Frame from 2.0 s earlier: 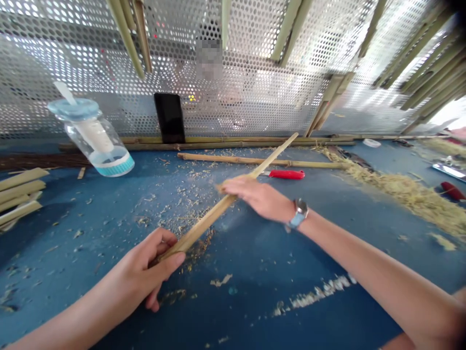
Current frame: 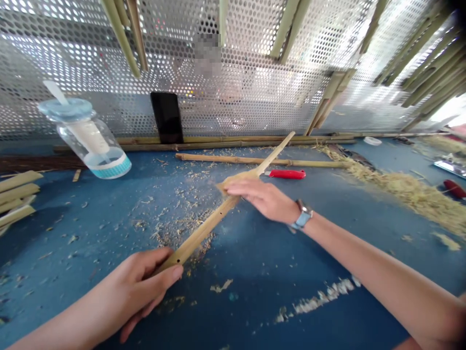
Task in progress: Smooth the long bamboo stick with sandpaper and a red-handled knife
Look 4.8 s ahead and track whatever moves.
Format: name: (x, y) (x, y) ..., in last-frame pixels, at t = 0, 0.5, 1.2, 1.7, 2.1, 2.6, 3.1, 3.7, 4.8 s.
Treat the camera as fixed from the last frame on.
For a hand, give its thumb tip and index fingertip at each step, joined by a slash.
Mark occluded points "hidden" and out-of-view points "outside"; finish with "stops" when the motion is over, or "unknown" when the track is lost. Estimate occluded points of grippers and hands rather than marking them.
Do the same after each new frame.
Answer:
piece of sandpaper, tan and dark gray: (234, 183) (228, 199) (245, 179) (248, 181) (259, 172) (227, 196) (241, 179) (245, 179) (209, 221)
left hand: (189, 268)/(168, 287) (194, 267)/(168, 287) (180, 252)/(172, 277) (178, 253)/(184, 266) (174, 245)/(178, 262) (177, 247)/(175, 262) (176, 243)/(176, 261) (179, 245)/(155, 282) (180, 252)/(180, 273)
right hand: (246, 194)/(225, 193) (231, 215)/(210, 208) (243, 194)/(234, 173) (246, 195)/(234, 185) (263, 181)/(247, 171) (239, 202)/(218, 195) (250, 188)/(230, 185) (246, 185)/(231, 180) (233, 212)/(212, 215)

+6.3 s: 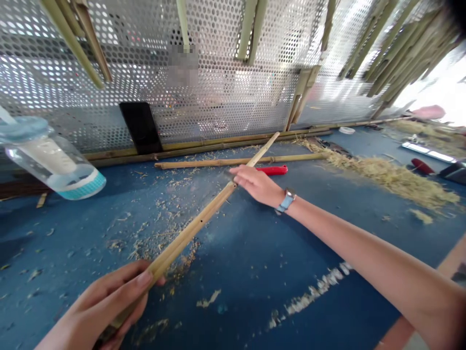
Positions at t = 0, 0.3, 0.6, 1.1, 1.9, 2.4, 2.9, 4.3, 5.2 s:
long split bamboo stick with small holes: (209, 211) (207, 211) (206, 211) (209, 211) (206, 215) (203, 221) (198, 225) (203, 218) (203, 217)
piece of sandpaper, tan and dark gray: (240, 173) (240, 158) (237, 174) (237, 172) (234, 177) (223, 191) (239, 165) (254, 155) (230, 164)
left hand: (150, 271)/(150, 296) (149, 266)/(147, 300) (147, 266)/(155, 293) (152, 267)/(152, 286) (152, 268)/(151, 305) (164, 271)/(153, 298) (167, 278)/(157, 293) (163, 274)/(157, 287) (163, 272)/(159, 282)
right hand: (231, 179)/(225, 180) (243, 161)/(244, 174) (233, 186)/(224, 176) (232, 184)/(218, 178) (232, 189)/(216, 184) (224, 197)/(206, 194) (252, 158)/(240, 167) (257, 143)/(247, 154) (228, 179)/(237, 184)

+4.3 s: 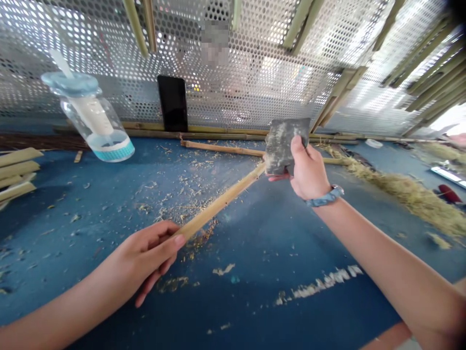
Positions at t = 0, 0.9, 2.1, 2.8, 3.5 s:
piece of sandpaper, tan and dark gray: (285, 147) (261, 152) (251, 170) (246, 167) (241, 179)
right hand: (292, 135)/(276, 146) (258, 165)/(263, 173) (267, 176)/(249, 152) (254, 179)/(242, 182) (243, 193)/(225, 181)

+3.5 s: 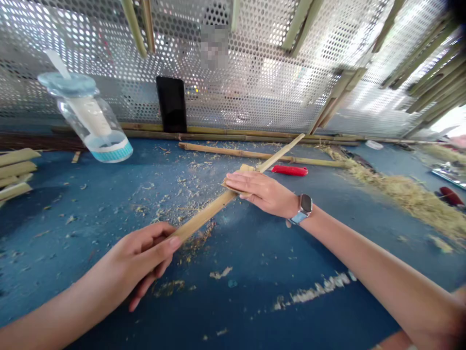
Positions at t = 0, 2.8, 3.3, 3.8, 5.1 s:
long split bamboo stick with small holes: (225, 198) (223, 205) (223, 203) (227, 199) (218, 209)
piece of sandpaper, tan and dark gray: (240, 180) (235, 193) (239, 187) (269, 166) (217, 207)
left hand: (188, 239)/(177, 250) (183, 233)/(182, 246) (175, 233)/(171, 262) (176, 229)/(168, 259) (175, 222)/(179, 249)
right hand: (242, 194)/(223, 183) (228, 203)/(209, 200) (240, 196)/(223, 189) (261, 168)/(264, 179) (221, 217)/(197, 204)

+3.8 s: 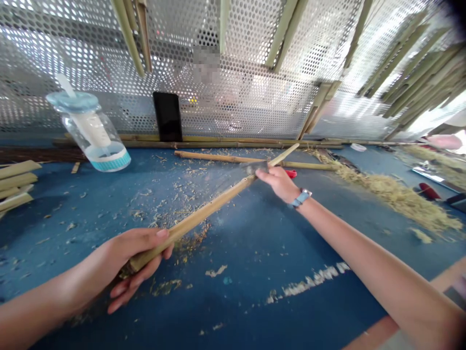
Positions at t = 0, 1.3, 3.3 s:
long split bamboo stick with small holes: (221, 200) (213, 210) (214, 200)
piece of sandpaper, tan and dark gray: (261, 170) (211, 209) (202, 211)
left hand: (173, 229)/(166, 258) (172, 223)/(176, 249) (154, 206)/(177, 245)
right hand: (253, 172)/(256, 183) (215, 218)/(193, 206) (211, 223)/(181, 217)

